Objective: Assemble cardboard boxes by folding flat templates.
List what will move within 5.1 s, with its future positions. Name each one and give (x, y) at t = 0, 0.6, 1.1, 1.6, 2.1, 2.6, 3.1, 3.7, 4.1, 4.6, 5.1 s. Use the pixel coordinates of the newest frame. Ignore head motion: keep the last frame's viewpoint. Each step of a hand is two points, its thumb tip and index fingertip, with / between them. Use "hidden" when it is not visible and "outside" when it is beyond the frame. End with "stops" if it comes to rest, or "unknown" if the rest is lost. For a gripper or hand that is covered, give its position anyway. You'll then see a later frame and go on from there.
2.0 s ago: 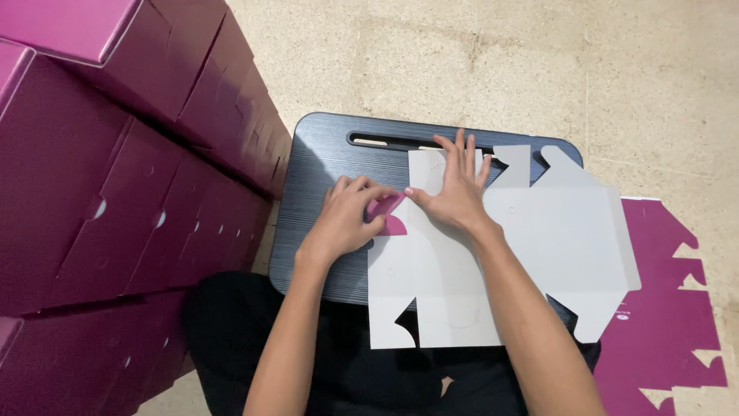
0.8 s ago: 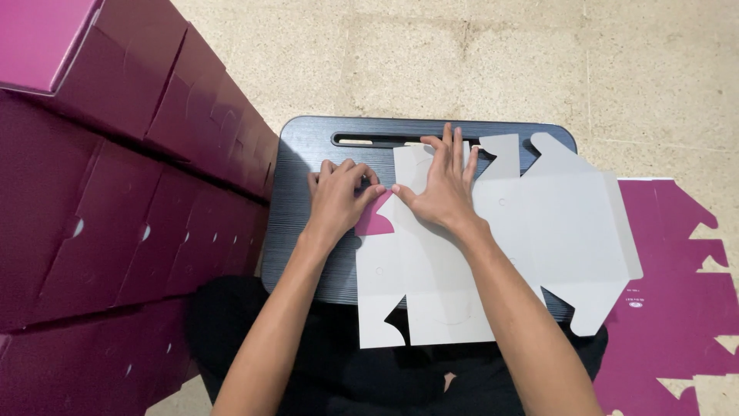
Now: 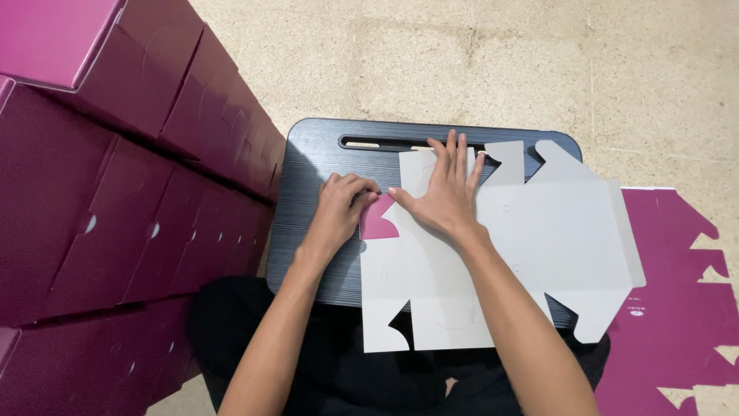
magenta and white cardboard box template: (499, 244) (500, 245) (499, 245) (500, 245) (497, 245) (496, 249) (489, 261) (509, 269) (487, 237) (488, 221) (484, 220)
left hand: (377, 195)/(379, 194) (392, 198)/(384, 198) (363, 204)/(372, 194) (361, 214)/(369, 191) (372, 178)/(360, 175) (408, 229)/(386, 192) (441, 333)/(445, 279) (457, 410)/(461, 316) (429, 331)/(433, 292) (426, 242)/(434, 224) (432, 256)/(436, 233)
right hand: (389, 194)/(429, 144) (394, 194)/(426, 147) (396, 192)/(427, 148) (421, 183)/(425, 150) (415, 191)/(424, 152) (422, 186)/(419, 172) (529, 313)/(530, 286) (521, 354)/(529, 324) (504, 326)/(507, 292) (529, 300)/(534, 285) (535, 302)/(526, 286)

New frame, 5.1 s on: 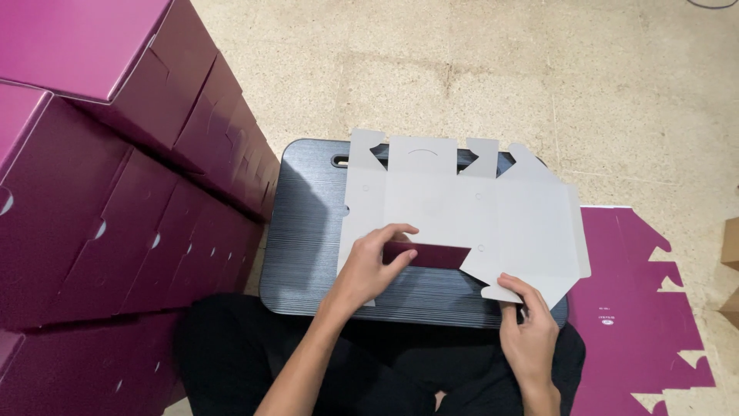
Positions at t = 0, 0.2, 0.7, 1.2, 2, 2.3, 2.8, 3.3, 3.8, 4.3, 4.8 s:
magenta and white cardboard box template: (460, 221) (461, 223) (472, 220) (460, 209) (453, 211) (452, 215) (452, 212) (453, 212) (435, 215) (445, 217) (416, 229)
left hand: (413, 254)/(417, 233) (417, 256)/(420, 243) (420, 245)/(415, 211) (417, 248)/(422, 224) (371, 269)/(398, 246) (351, 299)/(366, 285) (399, 267)/(397, 252) (413, 272)/(427, 254) (465, 292)/(461, 279) (484, 263)/(484, 250) (412, 257)/(412, 243)
right hand: (508, 297)/(500, 281) (510, 289)/(510, 276) (499, 259)/(502, 243) (469, 266)/(445, 236) (455, 264)/(440, 252) (456, 265)/(442, 253) (454, 270)/(438, 257) (454, 272)/(436, 262) (471, 263)/(453, 244) (456, 320)/(452, 297) (526, 331)/(479, 307)

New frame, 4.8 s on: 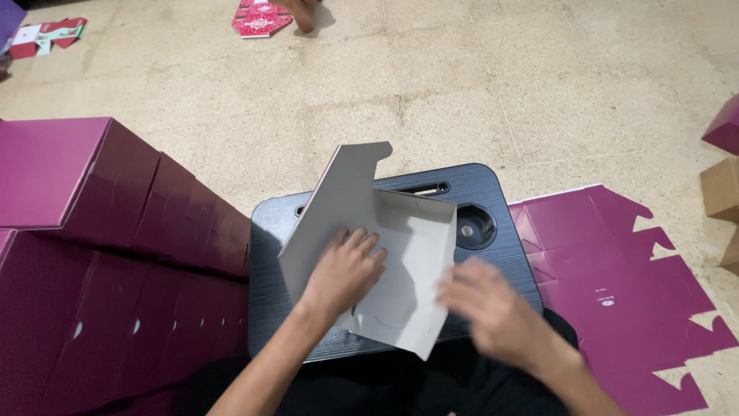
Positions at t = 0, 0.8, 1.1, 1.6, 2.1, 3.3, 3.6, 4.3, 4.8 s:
magenta and white cardboard box template: (379, 243) (368, 251) (367, 251) (366, 245) (363, 231) (372, 223) stops
left hand: (381, 269)/(379, 256) (345, 290)/(375, 270) (344, 296)/(387, 280) (369, 343)/(390, 289) (389, 273)/(388, 269) (391, 262)/(392, 267) (392, 266)/(398, 270) (391, 262)/(398, 262) (416, 317)/(401, 335)
right hand: (490, 312)/(440, 299) (437, 330)/(415, 304) (418, 345)/(407, 289) (421, 321)/(408, 288) (453, 275)/(433, 282) (436, 256)/(419, 254) (429, 258)/(403, 244) (418, 261)/(419, 256) (416, 259)/(410, 255)

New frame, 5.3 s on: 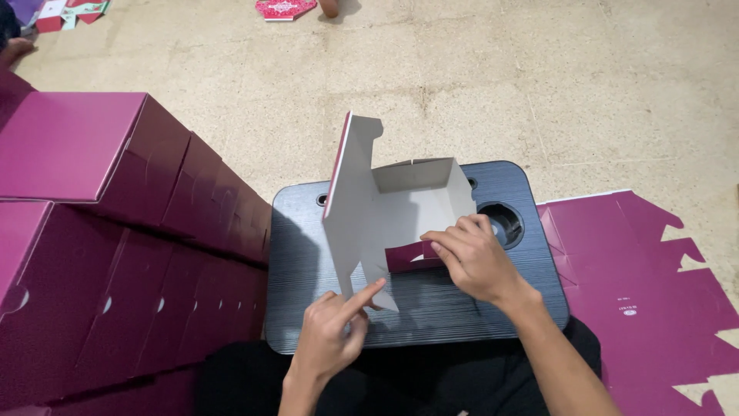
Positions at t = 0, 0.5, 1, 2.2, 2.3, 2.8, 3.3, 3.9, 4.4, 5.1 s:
magenta and white cardboard box template: (390, 214) (383, 213) (393, 216) (410, 234) (411, 236) (410, 235) (411, 234) (406, 216) (416, 224) (414, 220)
left hand: (353, 310)/(381, 280) (371, 279)/(365, 263) (400, 266)/(401, 248) (361, 231)/(363, 230) (365, 229)/(361, 234) (362, 229)/(361, 237) (330, 232)/(322, 243) (346, 223)/(325, 193) (354, 238)/(356, 213) (378, 266)/(374, 248)
right hand: (433, 247)/(423, 239) (425, 257)/(415, 250) (417, 261)/(407, 252) (457, 221)/(460, 205) (461, 225)/(463, 205) (461, 218)/(488, 194) (491, 203)/(491, 191) (484, 207)/(472, 200) (472, 238)/(468, 200) (473, 244)/(467, 232)

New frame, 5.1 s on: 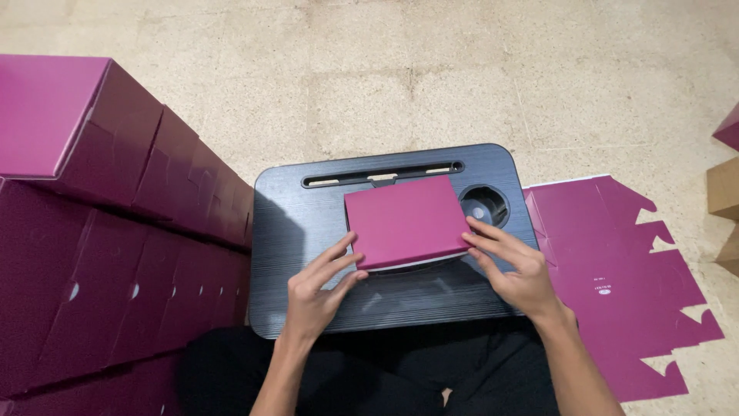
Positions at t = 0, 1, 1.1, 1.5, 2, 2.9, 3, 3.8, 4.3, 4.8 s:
magenta and white cardboard box template: (406, 224) (409, 223) (412, 223) (408, 226) (409, 229) outside outside outside outside outside
left hand: (369, 274)/(365, 255) (376, 275)/(374, 260) (371, 270)/(354, 234) (368, 239)/(337, 202) (399, 294)/(365, 219) outside outside outside outside outside
right hand: (468, 249)/(462, 236) (459, 257)/(457, 244) (494, 239)/(473, 227) (462, 204)/(457, 176) (458, 204)/(446, 180) (370, 303)/(357, 279) (367, 306)/(357, 286) (358, 313)/(349, 293) stops

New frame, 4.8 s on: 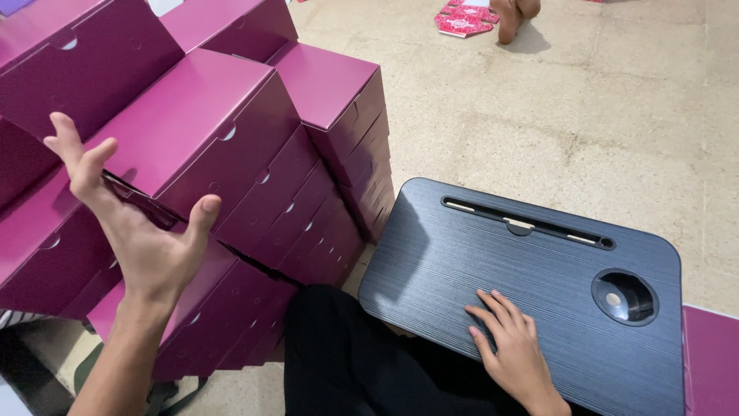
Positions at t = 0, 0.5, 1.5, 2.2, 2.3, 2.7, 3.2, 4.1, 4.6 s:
flat magenta cardboard box template: (712, 363) (712, 363) (712, 363) (712, 363) (712, 363) (712, 363) (712, 363) outside outside
left hand: (213, 199)/(119, 143) (346, 379)/(322, 384) (569, 286)/(558, 248) (567, 285)/(553, 246) (567, 284)/(553, 244) (568, 283)/(554, 245) (569, 288)/(556, 249) (556, 289)/(549, 248) (554, 289)/(547, 247)
right hand: (471, 331)/(466, 309) (471, 330)/(465, 309) (693, 388)/(738, 387) (653, 408)/(692, 398) (659, 402)/(696, 403) (694, 394)/outside outside outside outside

